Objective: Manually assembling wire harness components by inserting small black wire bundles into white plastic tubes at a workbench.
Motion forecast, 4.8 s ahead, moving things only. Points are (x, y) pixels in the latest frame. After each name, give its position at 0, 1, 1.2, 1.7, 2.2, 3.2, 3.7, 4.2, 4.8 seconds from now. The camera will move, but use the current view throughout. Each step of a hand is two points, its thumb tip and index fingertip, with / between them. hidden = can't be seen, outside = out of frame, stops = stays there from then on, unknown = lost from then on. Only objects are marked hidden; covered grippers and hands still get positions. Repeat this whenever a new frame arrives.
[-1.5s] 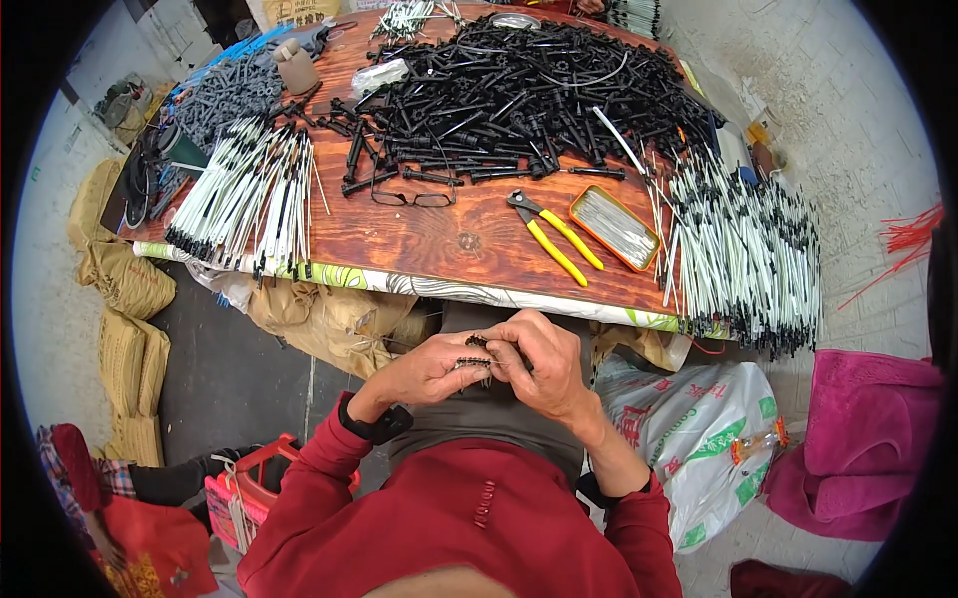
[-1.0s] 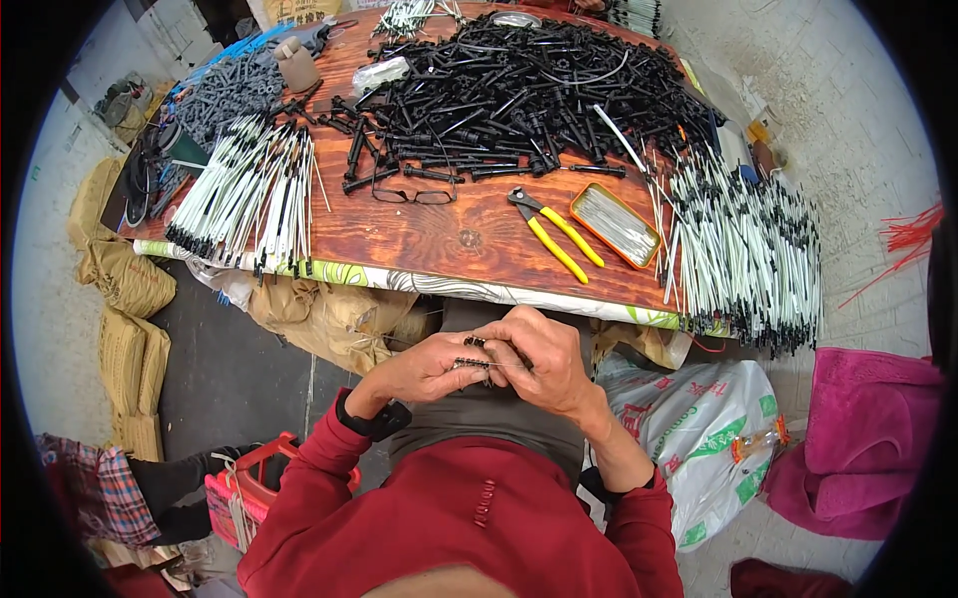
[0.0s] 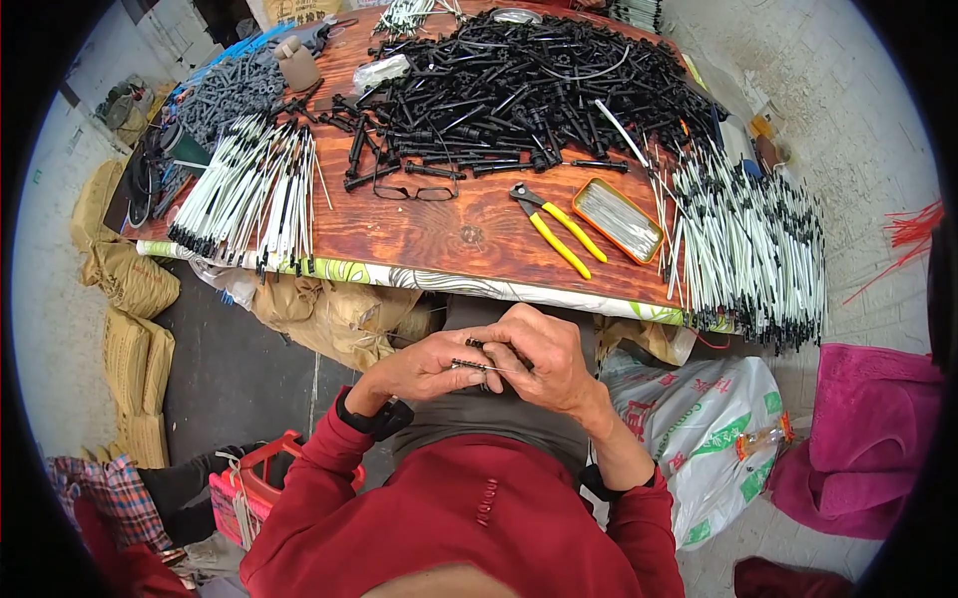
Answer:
bundle of white ribs with black tips: (474, 360) (470, 353) (468, 348) (474, 351) (481, 358) (503, 318) (483, 342) (466, 329) (456, 270)
left hand: (482, 381)/(497, 389) (484, 362)/(491, 365) (476, 335)/(484, 342) (460, 286)/(473, 289) (471, 298)/(478, 294) (456, 295)/(440, 239) (468, 259)/(492, 273) (425, 219)/(444, 230) (423, 165)/(447, 190)
right hand: (491, 346)/(487, 334) (502, 325)/(509, 320) (503, 321)/(505, 303) (463, 353)/(453, 347) (457, 355)/(447, 347) (485, 316)/(476, 323) (466, 336)/(456, 336) (503, 347)/(502, 377) (477, 266)/(410, 291)

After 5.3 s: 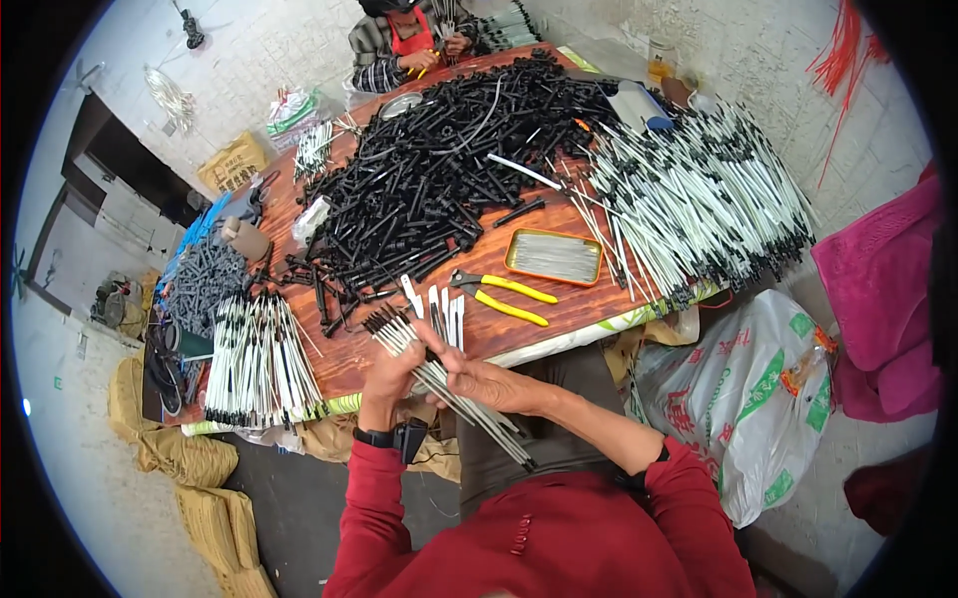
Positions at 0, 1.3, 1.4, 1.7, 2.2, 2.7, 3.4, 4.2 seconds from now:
bundle of white ribs with black tips: (446, 374) (450, 348) (447, 348) (460, 346) (464, 342) (468, 340) (473, 331) (471, 330)
left hand: (413, 343)/(432, 350) (463, 355)/(477, 355) (458, 353)/(474, 354) (478, 357)/(489, 359) (485, 384)/(493, 378) (500, 378)/(502, 363) (503, 362)/(498, 337) (498, 361)/(495, 350)
right hand: (454, 379)/(433, 389) (516, 317)/(506, 297) (514, 324)/(504, 306) (492, 296)/(474, 290) (447, 299)/(437, 304) (446, 304)/(437, 314) (556, 274)/(544, 264) (498, 273)/(491, 268)

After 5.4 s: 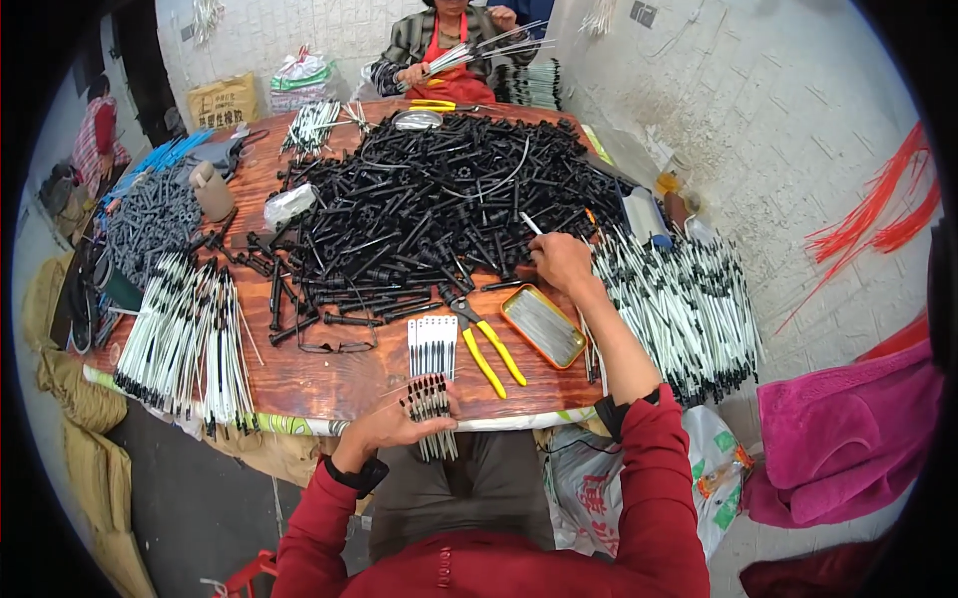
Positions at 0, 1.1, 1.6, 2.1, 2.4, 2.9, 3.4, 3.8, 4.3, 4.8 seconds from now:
left hand: (451, 427)/(452, 416) (453, 425)/(454, 408) (460, 415)/(460, 403) (451, 408)/(452, 395) (457, 419)/(456, 408) (456, 412)/(457, 402) (448, 418)/(448, 406) (444, 417)/(445, 406) (452, 422)/(451, 408) (449, 423)/(451, 414)
right hand: (534, 255)/(534, 250) outside unknown

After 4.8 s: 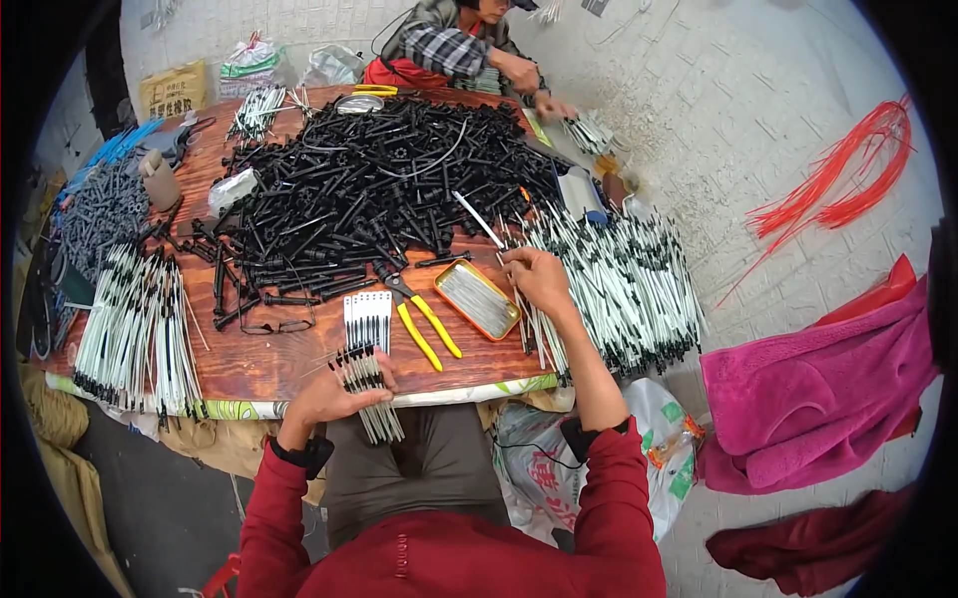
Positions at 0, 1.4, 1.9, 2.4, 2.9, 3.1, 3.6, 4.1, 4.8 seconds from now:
left hand: (388, 399)/(390, 390) (391, 401)/(392, 388) (387, 410)/(389, 386) (381, 416)/(379, 403) stops
right hand: (511, 261)/(506, 255) (477, 283)/(486, 283) (409, 336)/(415, 332) (391, 332)/(390, 326) (390, 330)/(389, 326) (390, 330)/(389, 326) (381, 327)/(382, 323) stops

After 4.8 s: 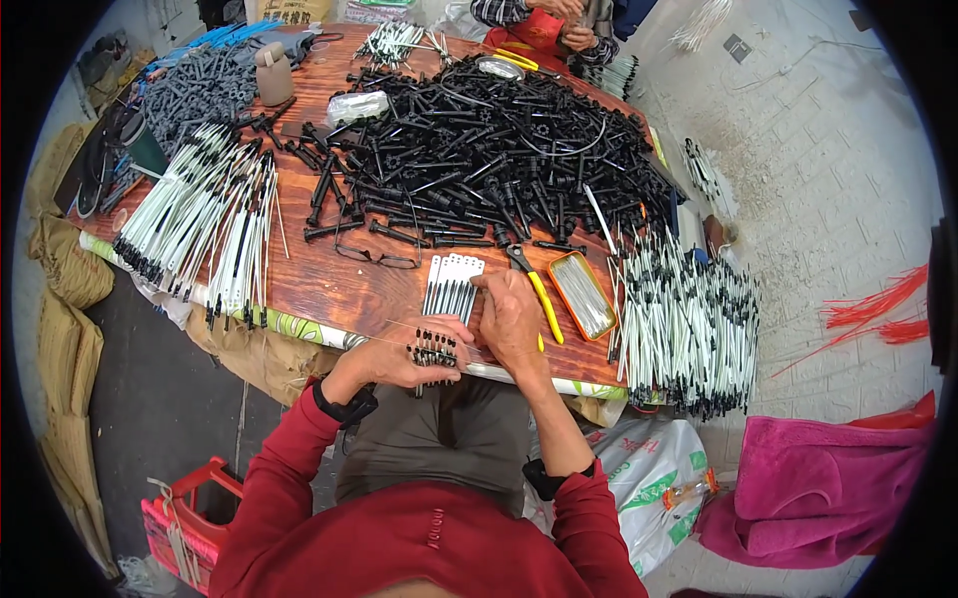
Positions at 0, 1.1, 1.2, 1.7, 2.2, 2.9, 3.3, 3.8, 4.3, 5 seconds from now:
left hand: (456, 379)/(460, 369) (457, 380)/(458, 369) (453, 379)/(454, 368) (449, 383)/(450, 372) (452, 378)/(455, 365) (450, 368)/(463, 344) (448, 376)/(461, 356) (449, 383)/(451, 373) stops
right hand: (491, 293)/(481, 284) (484, 286)/(477, 280) (481, 287)/(474, 279) (478, 290)/(471, 283) (477, 284)/(463, 275) stops

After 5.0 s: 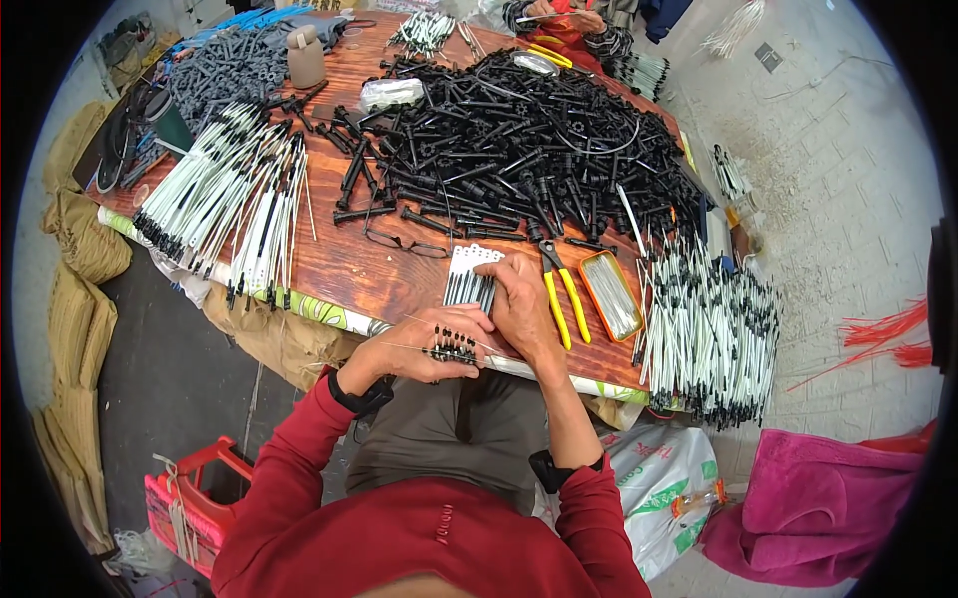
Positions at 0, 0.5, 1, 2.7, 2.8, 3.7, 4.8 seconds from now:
bundle of white ribs with black tips: (463, 306) (464, 306) (463, 307) (458, 320) stops
right hand: (504, 282)/(487, 272) (502, 286)/(484, 271) (504, 283)/(486, 271) (490, 287)/(469, 273) (489, 286)/(467, 272) (484, 287)/(465, 275) (497, 284)/(496, 271)

